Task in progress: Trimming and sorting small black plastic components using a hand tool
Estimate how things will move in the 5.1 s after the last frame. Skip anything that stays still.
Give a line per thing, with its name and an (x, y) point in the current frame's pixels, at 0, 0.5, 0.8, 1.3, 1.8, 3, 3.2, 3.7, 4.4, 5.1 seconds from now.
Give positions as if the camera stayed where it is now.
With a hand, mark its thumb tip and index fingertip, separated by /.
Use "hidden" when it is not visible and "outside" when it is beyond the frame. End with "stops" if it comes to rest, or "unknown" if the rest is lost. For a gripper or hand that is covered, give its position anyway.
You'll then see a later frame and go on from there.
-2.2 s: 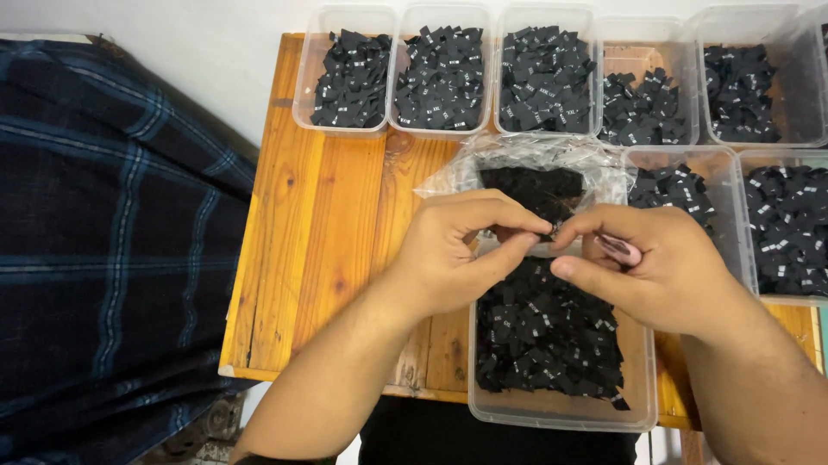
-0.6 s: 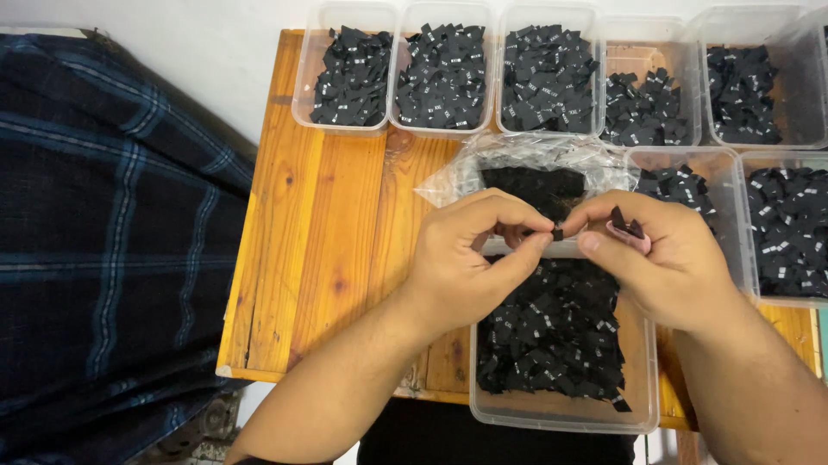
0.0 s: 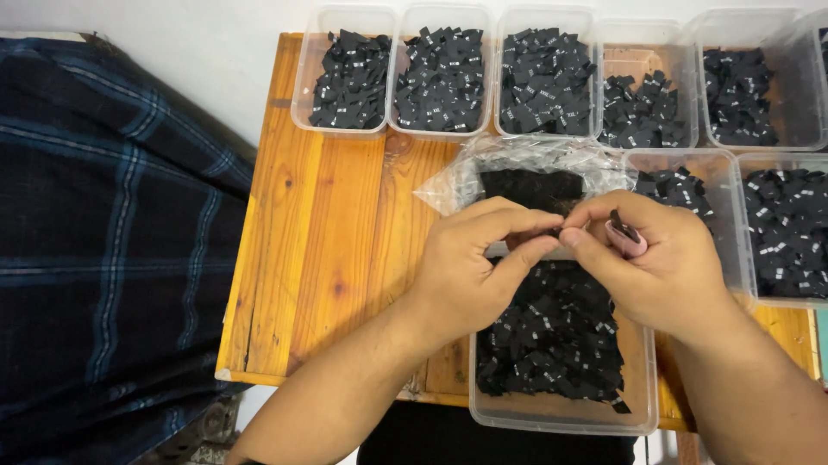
pink-handled thread snips: (624, 236) (578, 232) (577, 233) (571, 235) (569, 236) (565, 236) (564, 237) (560, 235) stops
small black label: (556, 232) (543, 219) (543, 222) stops
left hand: (553, 237)/(558, 222) (531, 223)/(539, 213) (530, 224)/(539, 218) (537, 231)/(542, 222) (537, 231)/(543, 227) stops
right hand: (570, 234)/(569, 232) (579, 243)/(558, 229) (571, 242)/(564, 240) (566, 246)/(556, 241) (564, 247)/(556, 243) stops

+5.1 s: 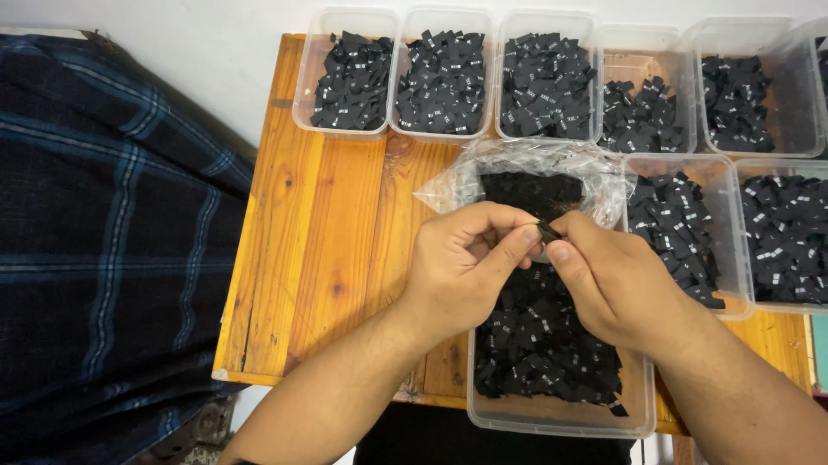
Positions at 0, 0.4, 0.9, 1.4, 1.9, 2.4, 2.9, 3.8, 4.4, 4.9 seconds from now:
pink-handled thread snips: (558, 236) (557, 235) (557, 237) (555, 237) (558, 235) (591, 220) (591, 220) (605, 237) (598, 256) (616, 252)
small black label: (541, 227) (541, 226) (540, 228) (541, 230) (542, 229) (521, 203) (519, 203) (528, 212) (549, 236) (555, 243)
left hand: (534, 231)/(538, 232) (533, 231)/(537, 235) (533, 233)/(535, 237) (535, 237)/(536, 241) (535, 235)/(538, 236) (510, 209)/(516, 199) (514, 212)/(516, 191) (521, 219)/(517, 209) (538, 239)/(550, 224) (550, 253)/(542, 245)
right hand: (558, 250)/(554, 250) (556, 250)/(553, 249) (555, 251)/(552, 250) (556, 252)/(553, 251) (559, 249)/(558, 252) (572, 234)/(598, 189) (572, 235)/(578, 183) (569, 247)/(578, 208) (560, 255)/(564, 251) (565, 253)/(567, 242)

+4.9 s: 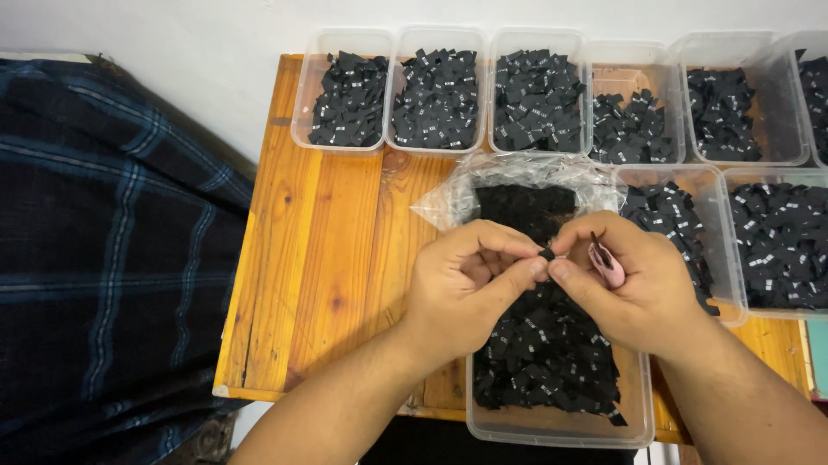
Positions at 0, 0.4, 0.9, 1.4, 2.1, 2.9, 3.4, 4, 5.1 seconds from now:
pink-handled thread snips: (605, 262) (607, 257) (557, 255) (555, 257) (553, 256) (549, 257) (547, 255) (546, 253) (573, 238)
small black label: (546, 254) (548, 245) (530, 240) (534, 245) (532, 246) (533, 248) (532, 249) (534, 248) (512, 225)
left hand: (540, 264)/(533, 257) (538, 257)/(543, 244) (524, 248)/(525, 239) (528, 254)/(531, 247) (527, 254)/(529, 246) (529, 255)/(530, 248) (527, 254)/(530, 247) (526, 249)/(529, 246) (509, 236)/(503, 206)
right hand: (556, 264)/(558, 253) (564, 260)/(563, 241) (551, 268)/(544, 257) (553, 272)/(543, 257) (551, 272)/(545, 262) (549, 271)/(550, 270) (547, 269)/(557, 277) (549, 262)/(541, 265) (560, 252)/(567, 219)

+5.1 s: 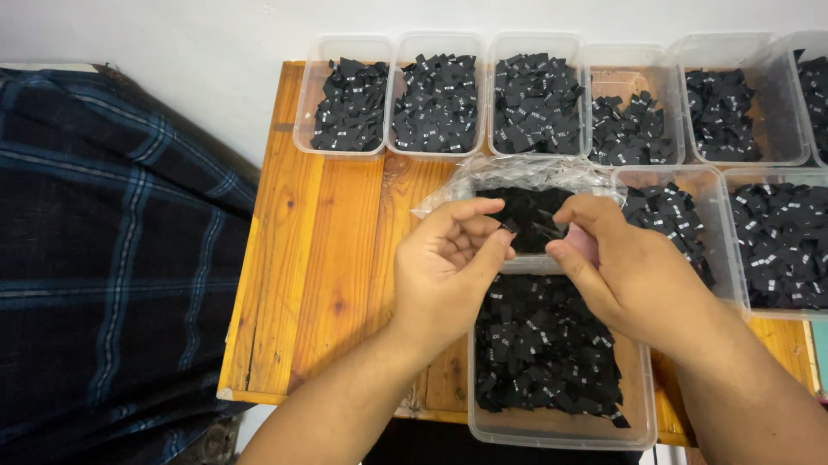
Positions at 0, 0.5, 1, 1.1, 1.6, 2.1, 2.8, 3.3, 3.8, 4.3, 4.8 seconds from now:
pink-handled thread snips: (572, 239) (572, 239) (607, 252) (606, 253) (606, 248) (572, 251) (598, 256) (544, 319) (538, 321) (547, 319) (546, 317)
small black label: (510, 226) (513, 229) (539, 250) (539, 249) (539, 238) hidden hidden hidden hidden hidden hidden
left hand: (507, 237)/(500, 208) (503, 236)/(508, 234) (529, 260)/(539, 240) (529, 262)/(536, 239) (523, 248)/(529, 225) (510, 159)/(505, 145) (425, 315)/(417, 339) unknown
right hand: (558, 253)/(565, 220) (557, 250)/(557, 196) (561, 249)/(554, 245) (559, 248)/(554, 249) (559, 246)/(555, 233) (551, 260)/(553, 226) (587, 266)/(557, 228) (550, 321)/(530, 316) (555, 329)/(562, 327) (546, 319)/(533, 325) (533, 334)/(523, 312)

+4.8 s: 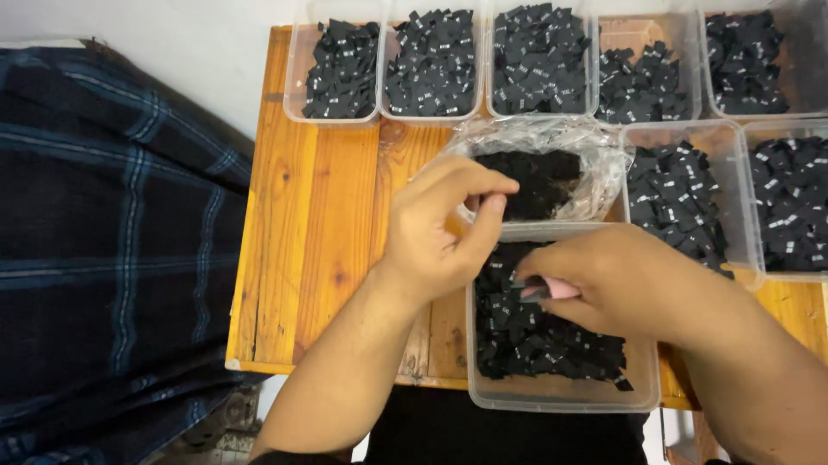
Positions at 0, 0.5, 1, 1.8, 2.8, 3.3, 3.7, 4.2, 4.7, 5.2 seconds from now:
pink-handled thread snips: (550, 288) (537, 295) (640, 220) (645, 217) (613, 245) (622, 237) (623, 226) (620, 225) (620, 220) (574, 214)
small black label: hidden hidden hidden hidden (547, 251) (551, 242) (554, 225) (551, 223) (554, 219) (538, 205)
left hand: (498, 193)/(512, 194) (494, 186)/(509, 181) (517, 244)/(530, 244) (535, 272)/(525, 267) (548, 264)/(558, 204) (551, 253)/(558, 213) (546, 234)/(545, 199) (548, 231)/(552, 206) (540, 223)/(547, 213) (526, 215)/(534, 198)
right hand: (536, 306)/(526, 284) (534, 299)/(507, 271) (595, 215)/(568, 211) (591, 216)/(571, 205) (560, 259)/(559, 258) (563, 238)/(557, 227) (567, 233)/(560, 222) (563, 230)/(561, 228) (579, 230)/(563, 219) (573, 227)/(557, 230)

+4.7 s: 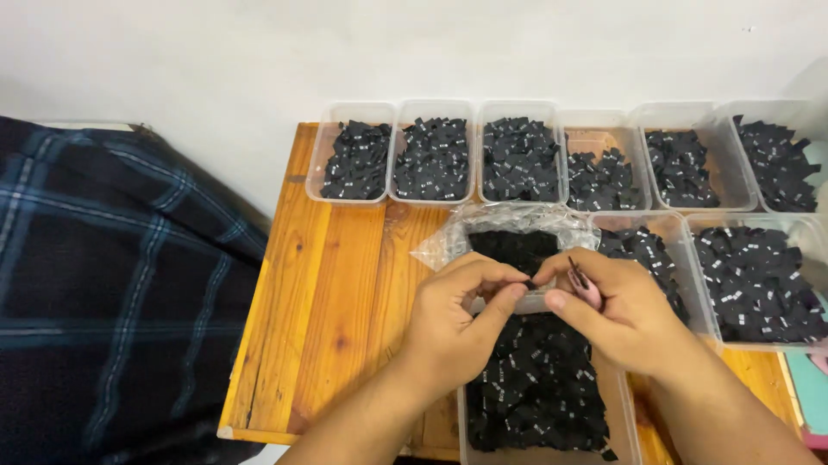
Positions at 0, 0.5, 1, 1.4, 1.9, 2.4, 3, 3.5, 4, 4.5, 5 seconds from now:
pink-handled thread snips: (583, 287) (548, 282) (539, 289) (538, 292) (544, 287) (540, 295) (536, 297) stops
small black label: (530, 284) (517, 272) (517, 278) (516, 278) (517, 276) (515, 281) stops
right hand: (552, 294)/(539, 285) (547, 293)/(535, 296) (537, 303)/(539, 312) (535, 306)/(526, 303) (538, 300)/(531, 302) (533, 308)/(530, 311) (535, 309)/(536, 318) (535, 309)/(542, 323) stops

